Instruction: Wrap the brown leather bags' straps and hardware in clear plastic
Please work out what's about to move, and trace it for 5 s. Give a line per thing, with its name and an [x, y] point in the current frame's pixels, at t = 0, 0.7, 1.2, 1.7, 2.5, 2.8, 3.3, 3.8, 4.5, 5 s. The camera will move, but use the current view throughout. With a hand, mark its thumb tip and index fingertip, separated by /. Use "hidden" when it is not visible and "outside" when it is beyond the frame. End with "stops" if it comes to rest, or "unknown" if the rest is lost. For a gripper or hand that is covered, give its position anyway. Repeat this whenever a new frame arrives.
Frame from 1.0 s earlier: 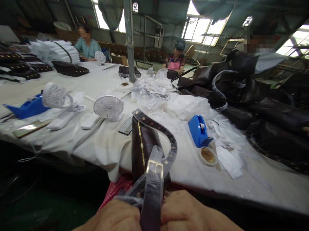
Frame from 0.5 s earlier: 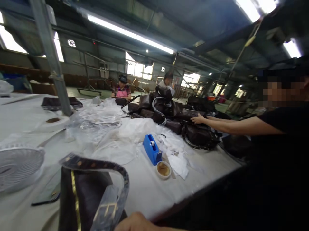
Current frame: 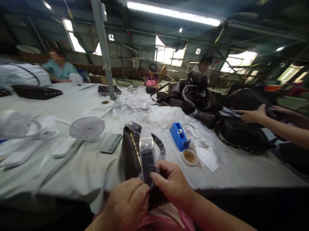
brown leather bag with studded strap: [138, 154] [144, 148] [144, 147] [145, 146] [139, 152] [142, 155] [141, 159] [138, 172] [136, 177] [128, 170]
left hand: [142, 195]/[149, 194] [156, 186]/[155, 189] unknown
right hand: [150, 177]/[153, 181] [159, 177]/[160, 180] unknown

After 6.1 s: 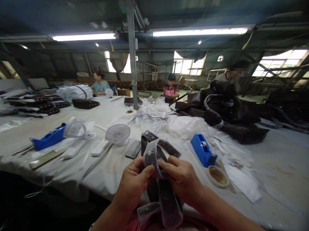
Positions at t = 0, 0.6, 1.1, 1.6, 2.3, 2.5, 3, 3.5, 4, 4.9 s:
brown leather bag with studded strap: [157, 168] [162, 162] [162, 164] [160, 165] [162, 165] [160, 163] [161, 162] [160, 164] [160, 175] [146, 179]
left hand: [155, 166]/[152, 168] [166, 174]/[166, 176] [165, 172]/[163, 181] [164, 178]/[166, 180] [169, 178]/[172, 175] [166, 169]/[168, 170] [171, 182]/[176, 180] [167, 171]/[168, 176] [162, 179]/[167, 178] [131, 165]/[140, 174]
right hand: [167, 168]/[156, 163] [173, 170]/[165, 171] [174, 173]/[169, 173] [168, 181]/[166, 186] [168, 174]/[167, 177] [167, 180]/[163, 183] [176, 171]/[171, 177] [171, 186]/[163, 184] [169, 185]/[165, 189] [142, 182]/[138, 184]

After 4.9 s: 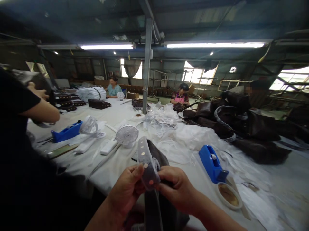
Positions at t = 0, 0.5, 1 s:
brown leather bag with studded strap: [158, 183] [156, 187] [157, 193]
left hand: [146, 167]/[151, 177] [150, 173]/[154, 178] [147, 181]/[144, 180]
right hand: [154, 186]/[150, 187] [151, 163]/[155, 179] [154, 165]/[158, 174]

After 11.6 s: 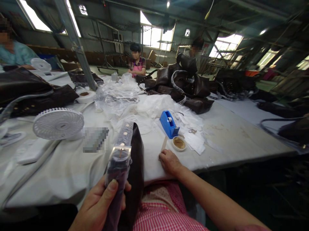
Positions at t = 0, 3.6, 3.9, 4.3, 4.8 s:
brown leather bag with studded strap: [128, 173] hidden hidden [122, 183] [123, 182]
strip of tan tape: [164, 144] [148, 146] [151, 142] [136, 168] [128, 173]
right hand: [162, 159]/[161, 160] [155, 151]/[154, 153] [157, 147]/[160, 154] [148, 169]/[154, 176] [129, 173]/[135, 180]

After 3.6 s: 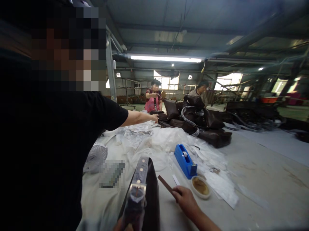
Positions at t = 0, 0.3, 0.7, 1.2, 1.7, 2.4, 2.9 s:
brown leather bag with studded strap: hidden hidden [144, 223] [145, 223] outside outside outside
strip of tan tape: [166, 185] [169, 179] [157, 209] [149, 213] [118, 213] outside [137, 228]
right hand: [174, 192]/[173, 195] [175, 186]/[180, 196] [168, 211]/[175, 223] [151, 211]/[156, 223] outside/[143, 216] [132, 224]/outside [136, 224]/[131, 230]

